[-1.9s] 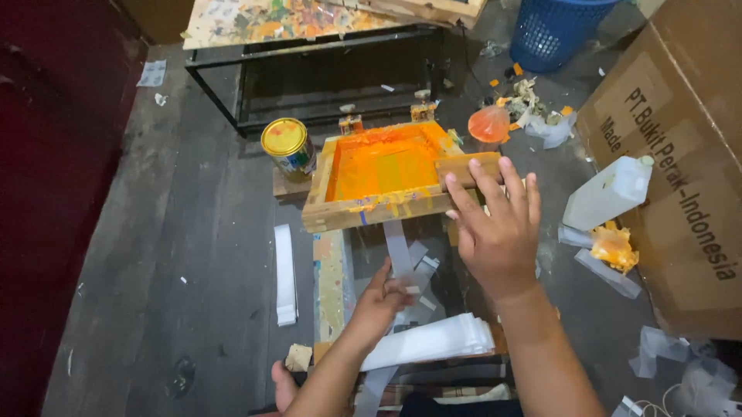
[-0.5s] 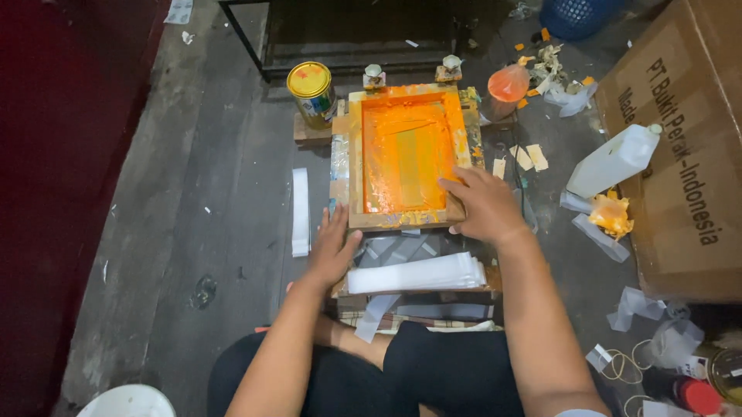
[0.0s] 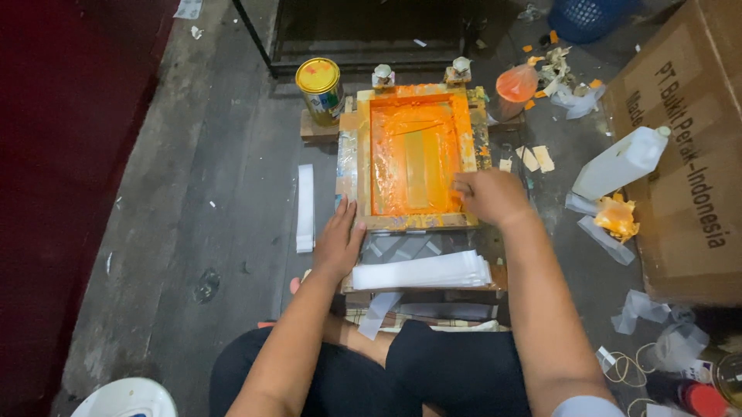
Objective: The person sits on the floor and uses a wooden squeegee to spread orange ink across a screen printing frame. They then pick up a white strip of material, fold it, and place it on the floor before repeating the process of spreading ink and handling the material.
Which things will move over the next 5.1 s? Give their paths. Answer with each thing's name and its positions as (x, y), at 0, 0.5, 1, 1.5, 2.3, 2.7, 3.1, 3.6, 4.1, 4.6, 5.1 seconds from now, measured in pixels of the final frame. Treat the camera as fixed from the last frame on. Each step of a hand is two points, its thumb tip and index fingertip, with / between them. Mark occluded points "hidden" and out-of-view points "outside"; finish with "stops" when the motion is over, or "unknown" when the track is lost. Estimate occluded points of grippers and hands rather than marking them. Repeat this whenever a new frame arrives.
wooden squeegee: (473, 195) (423, 151) (432, 206) (427, 151) (425, 207) (424, 144) (427, 161) (427, 205) (430, 164) (425, 200) (426, 154)
right hand: (468, 194)/(455, 178) (411, 153)/(399, 140) (433, 220)/(416, 210) (436, 166)/(417, 144) (433, 214)/(418, 206) (434, 163)/(413, 132) (427, 170)/(411, 153) (433, 213)/(415, 206) (431, 174)/(413, 158) (426, 211)/(406, 195) (430, 171)/(408, 145)

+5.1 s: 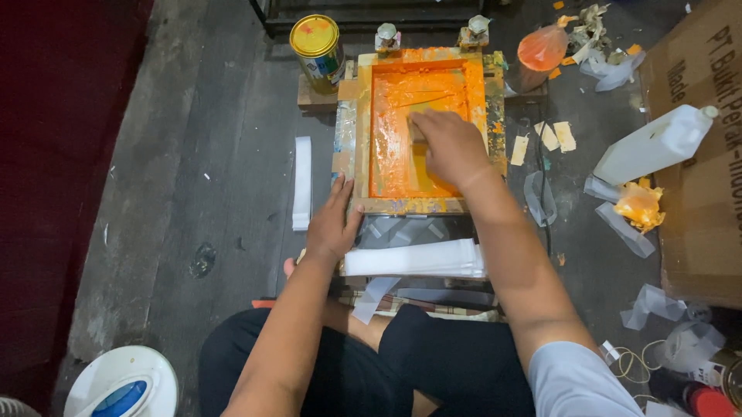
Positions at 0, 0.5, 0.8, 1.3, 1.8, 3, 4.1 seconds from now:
wooden squeegee: (430, 129) (429, 161) (423, 179) (424, 137) (417, 188) (427, 147) (425, 124)
right hand: (434, 149)/(411, 118) (436, 177)/(413, 154) (434, 192)/(409, 179) (430, 153)/(410, 129) (428, 194)/(409, 187) (433, 162)/(410, 143) (417, 151)/(409, 118)

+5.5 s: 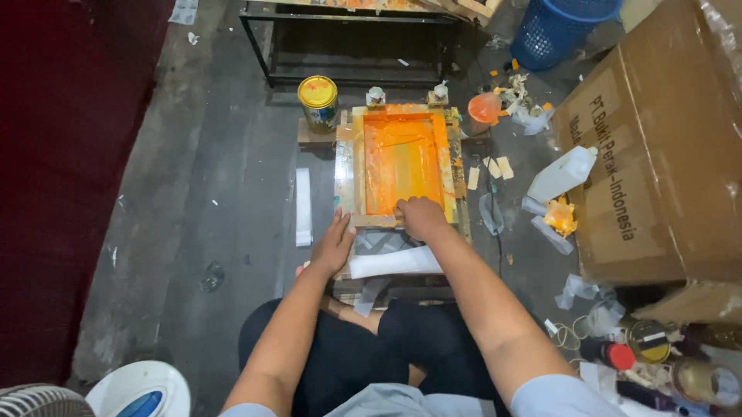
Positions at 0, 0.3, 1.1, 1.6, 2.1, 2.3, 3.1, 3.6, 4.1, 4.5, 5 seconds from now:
wooden screen printing frame: (402, 164) (405, 162) (404, 163) (402, 163) (403, 162) (403, 158) (405, 145) (404, 162) stops
wooden squeegee: (413, 212) (435, 213) (456, 211) (456, 208) (460, 202) (463, 193) (466, 171) (457, 203) stops
translucent white strip: hidden hidden hidden hidden hidden hidden (394, 217) (390, 235) (382, 235) (376, 234) (385, 239)
left hand: (354, 227)/(348, 214) (357, 243)/(350, 227) (357, 242)/(349, 231) (359, 242)/(355, 235) (398, 247)/(394, 242) (412, 238)/(408, 222) (375, 239)/(380, 231) (339, 252)/(346, 244) (347, 250)/(349, 241) (343, 252)/(344, 243) (342, 257)/(345, 249)
right hand: (408, 221)/(399, 209) (430, 219)/(410, 198) (452, 232)/(440, 208) (452, 229)/(441, 202) (450, 219)/(444, 198) (453, 209)/(448, 192) (452, 193)/(451, 172) (449, 224)/(444, 204) (420, 254)/(416, 250) (360, 259)/(360, 251) (395, 239)/(393, 237)

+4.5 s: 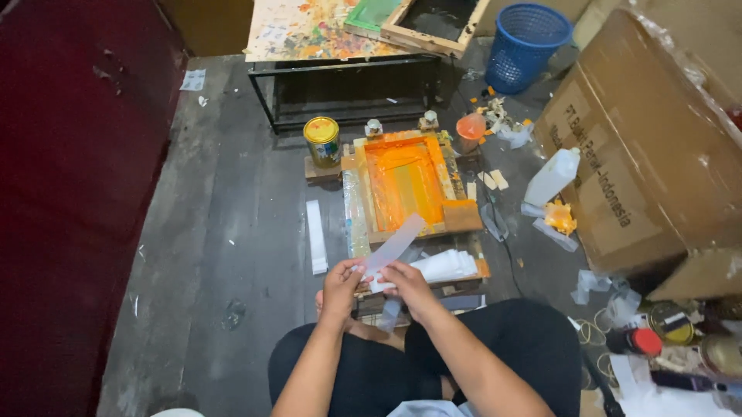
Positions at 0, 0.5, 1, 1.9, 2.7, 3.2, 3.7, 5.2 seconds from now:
translucent white strip: (393, 246) (402, 249) (414, 260) (416, 256) (421, 254) (425, 252) (439, 278) (415, 254)
left hand: (363, 267)/(363, 259) (363, 271)/(365, 265) (371, 273)/(370, 264) (372, 282)/(371, 272) (370, 285)/(377, 268) (381, 282)/(378, 267) (398, 296)/(396, 281) (375, 283)/(374, 272)
right hand: (381, 269)/(380, 264) (412, 247)/(410, 245) (453, 256)/(451, 251) (457, 245)/(454, 241) (458, 242)/(458, 226) (447, 249)/(445, 234) (402, 288)/(395, 274) (450, 239)/(446, 245)

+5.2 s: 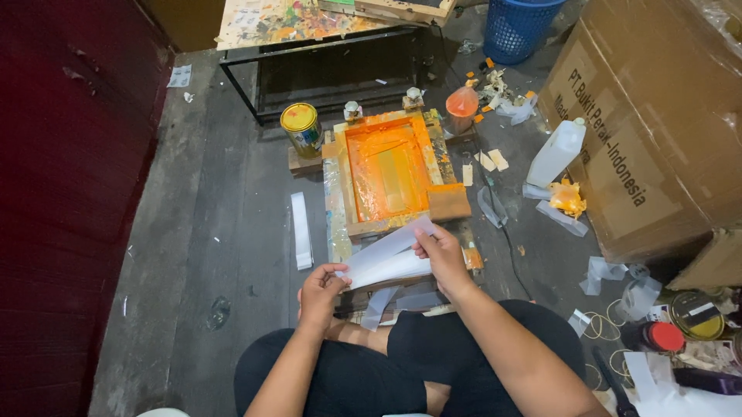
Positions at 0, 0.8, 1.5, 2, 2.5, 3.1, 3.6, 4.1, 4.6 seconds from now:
translucent white strip: (385, 248) (389, 245) (388, 247) (388, 248) (386, 248) (382, 244) (326, 215) (306, 219) (306, 229)
left hand: (346, 280)/(346, 268) (343, 279)/(343, 268) (345, 276)/(343, 269) (347, 274)/(344, 267) (344, 273)/(344, 266) (334, 272)/(329, 264) (297, 254)/(295, 245) (297, 259)/(295, 250) (306, 252)/(300, 249)
right hand: (418, 231)/(415, 237) (430, 226)/(426, 222) (431, 228)/(429, 223) (431, 229)/(430, 224) (427, 228)/(425, 226) (415, 233)/(414, 226) (337, 185)/(331, 183) (296, 188)/(289, 187) (287, 205)/(281, 198)

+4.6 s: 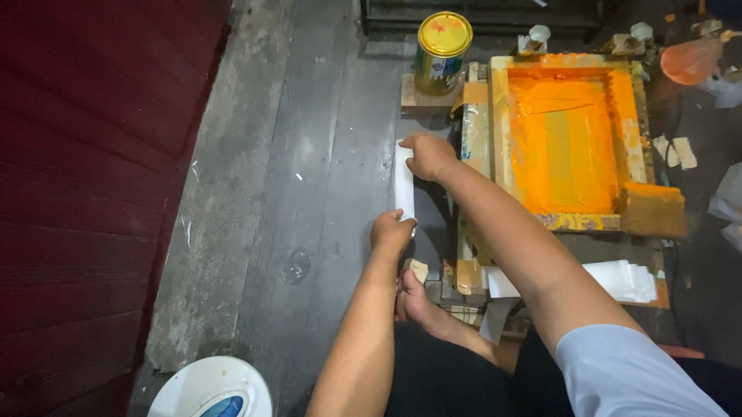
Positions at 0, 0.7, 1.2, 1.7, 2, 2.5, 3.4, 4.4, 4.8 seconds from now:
translucent white strip: hidden hidden hidden (575, 288) (575, 288) (570, 286) (568, 284) (585, 263) (561, 250)
left hand: (414, 222)/(402, 213) (390, 191)/(394, 204) (392, 190)/(400, 205) (512, 291)/(514, 273) (503, 287)/(509, 275) (520, 305)/(516, 276) (510, 305)/(511, 275) (511, 270)/(523, 236) (529, 266)/(532, 241)
right hand: (409, 160)/(400, 147) (400, 174)/(395, 133) (654, 247)/(691, 191) (665, 272)/(679, 252) (647, 289)/(642, 274) (616, 297)/(607, 266) (624, 295)/(615, 266) (629, 294)/(636, 259) (594, 308)/(601, 268)

